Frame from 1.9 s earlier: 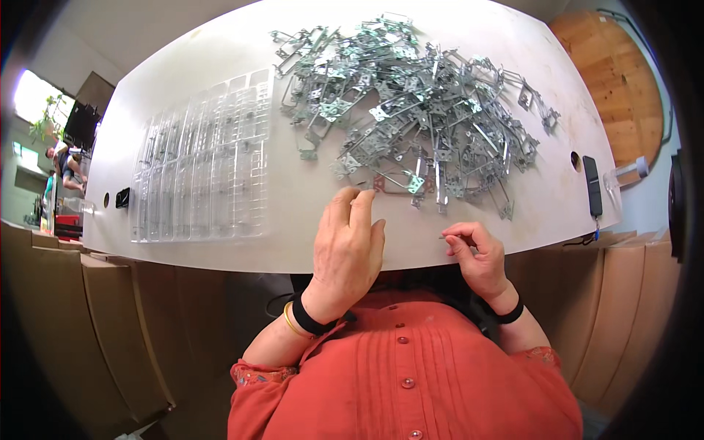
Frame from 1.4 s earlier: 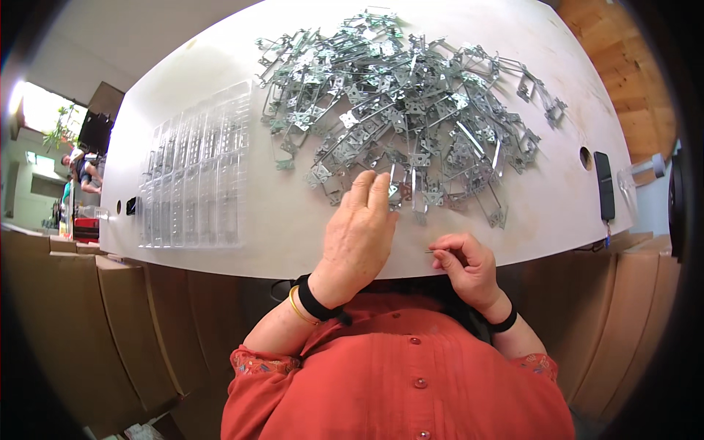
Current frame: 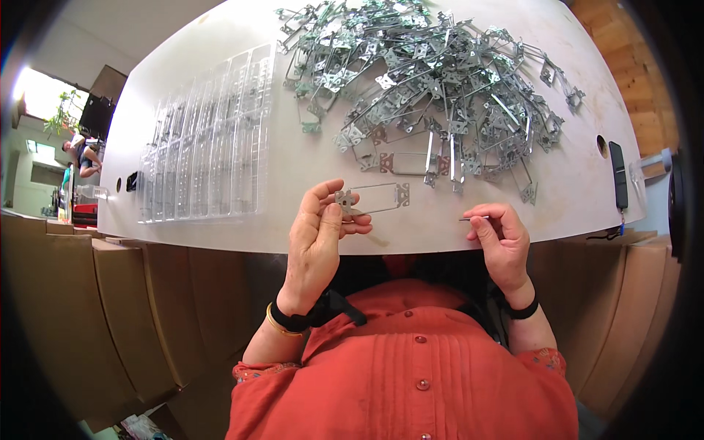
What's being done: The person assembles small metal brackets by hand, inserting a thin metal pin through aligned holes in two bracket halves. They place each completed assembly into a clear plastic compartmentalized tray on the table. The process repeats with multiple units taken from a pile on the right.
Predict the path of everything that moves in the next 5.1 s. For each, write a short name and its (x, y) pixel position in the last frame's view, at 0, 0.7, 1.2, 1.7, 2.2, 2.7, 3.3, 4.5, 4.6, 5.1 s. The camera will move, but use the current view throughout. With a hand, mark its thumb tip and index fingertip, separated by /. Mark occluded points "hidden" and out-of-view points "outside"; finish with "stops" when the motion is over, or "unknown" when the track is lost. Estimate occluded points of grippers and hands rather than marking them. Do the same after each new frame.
thin metal pin: (470, 218) (421, 218) (424, 213) (429, 208) (426, 196) (419, 196) (419, 194) (418, 194) (418, 194) (424, 196)
left hand: (332, 201)/(341, 181) (351, 217)/(333, 181) (350, 206)/(337, 180) (355, 202)/(348, 196) (347, 203)/(341, 188) (350, 213)/(341, 194) (353, 216)/(345, 196) unknown
right hand: (473, 221)/(474, 215) (429, 222)/(420, 209) (427, 217)/(428, 207) (431, 212)/(430, 203) (426, 200)/(427, 192) (422, 198)/(421, 190) (420, 199)/(422, 190) (419, 199)/(420, 190) (420, 199)/(419, 191) (425, 199)/(425, 193)

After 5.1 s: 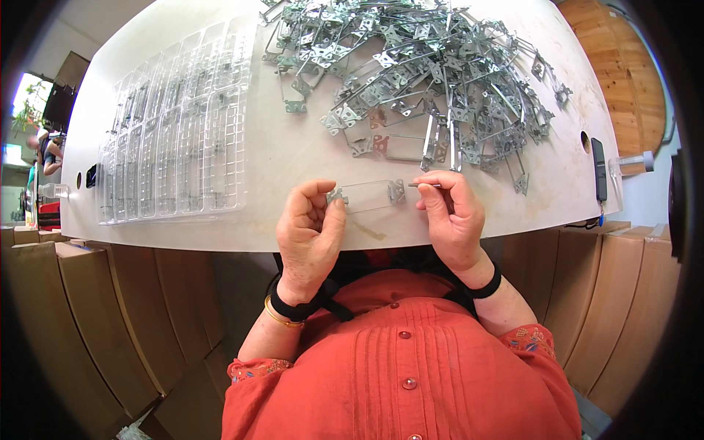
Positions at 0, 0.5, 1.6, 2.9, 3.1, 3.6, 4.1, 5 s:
thin metal pin: (420, 185) (406, 195) (403, 194) (411, 197) (406, 193) (391, 216) (399, 205) (395, 200)
right hand: (421, 188)/(422, 182) (413, 196)/(413, 189) (408, 198)/(410, 189) (411, 197)/(418, 194) (407, 199)/(415, 197) (394, 223)/(402, 218) (396, 210)/(397, 203) (398, 208)/(394, 195)

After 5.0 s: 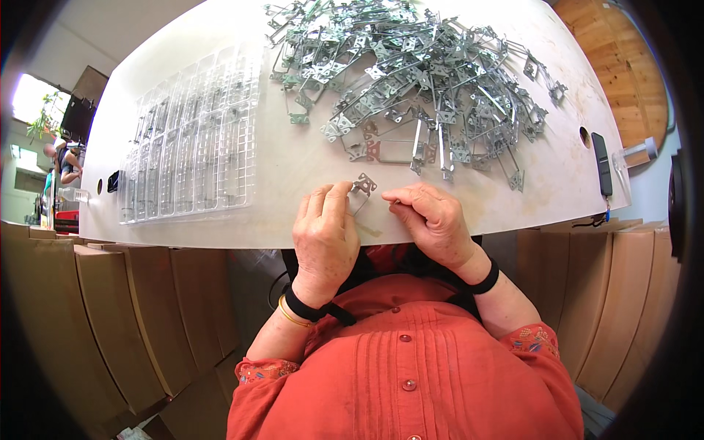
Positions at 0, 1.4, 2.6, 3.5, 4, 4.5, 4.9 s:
metal bracket with perforated end plates: (356, 198) (387, 214) hidden hidden (375, 205) stops
thin metal pin: (391, 200) (408, 193) (398, 198) stops
left hand: (343, 204)/(346, 182) (379, 233)/(380, 204) unknown
right hand: (395, 209)/(388, 195) (404, 196)/(407, 191) (402, 198)/(405, 190) (399, 199)/(401, 192) (405, 199)/(405, 192) (400, 202)/(402, 194) (398, 202)/(403, 197)

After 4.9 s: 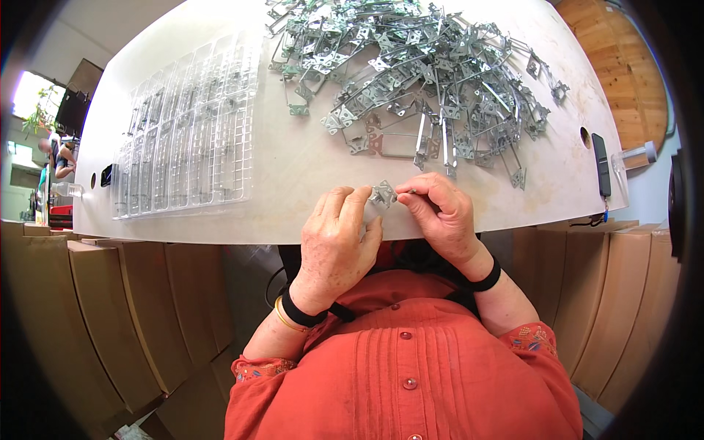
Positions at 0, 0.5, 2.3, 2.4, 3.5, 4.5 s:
metal bracket with perforated end plates: (378, 200) hidden (352, 192) (348, 194) (343, 196) (103, 248)
thin metal pin: (401, 192) (399, 193) (405, 197) (405, 196) (410, 201) (427, 202)
right hand: (400, 198)/(405, 192) (398, 199)/(405, 193) (406, 198)/(409, 194) (406, 198)/(409, 194) (415, 196)/(417, 193) (429, 191)/(433, 190)

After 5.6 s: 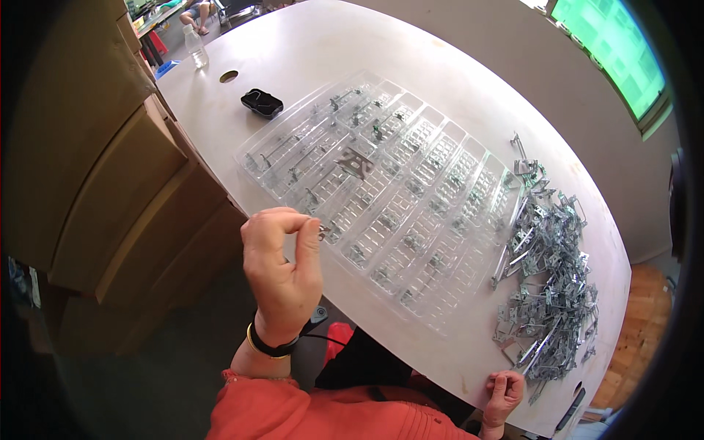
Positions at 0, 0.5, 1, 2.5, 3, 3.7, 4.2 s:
metal bracket with perforated end plates: (340, 196) (352, 201) (353, 209) (413, 246) stops
metal bracket with perforated end plates: (509, 272) (509, 272) (509, 272) (509, 272) (509, 272) (495, 256) (497, 278)
thin metal pin: hidden hidden hidden (485, 374) (501, 389) stops
left hand: (308, 221)/(302, 227) (330, 213)/(325, 214) (341, 216)/(335, 212) (446, 363)/(450, 365) (494, 350)/(497, 352) (475, 269)/(476, 259) (481, 290)/(484, 285)
right hand: (502, 376)/(502, 377) (502, 376)/(502, 377) (504, 376)/(503, 377) (485, 377)/(487, 375) (499, 390)/(502, 389) stops

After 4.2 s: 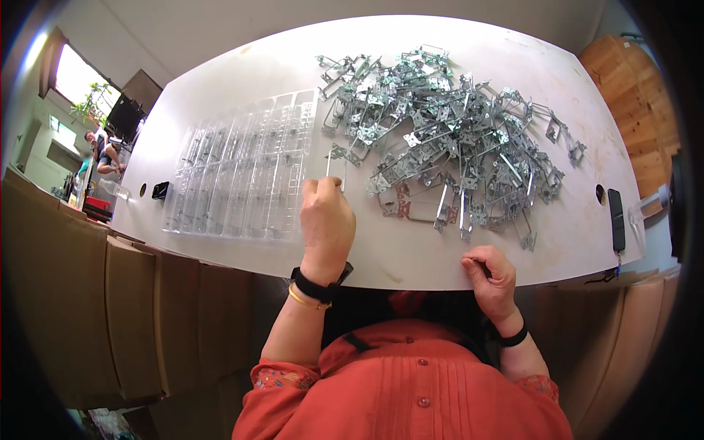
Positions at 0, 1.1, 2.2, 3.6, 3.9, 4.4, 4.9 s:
metal bracket with perforated end plates: (337, 170) (369, 240) (386, 249) stops
thin metal pin: (465, 257) (464, 256) (427, 247) (423, 241) stops
left hand: (335, 189)/(338, 184) (393, 250)/(403, 236) (366, 251)/(357, 239) (367, 253)/(360, 243) unknown
right hand: (464, 261)/(468, 258) (464, 259)/(467, 257) (431, 250)/(429, 241) (423, 244)/(425, 239) stops

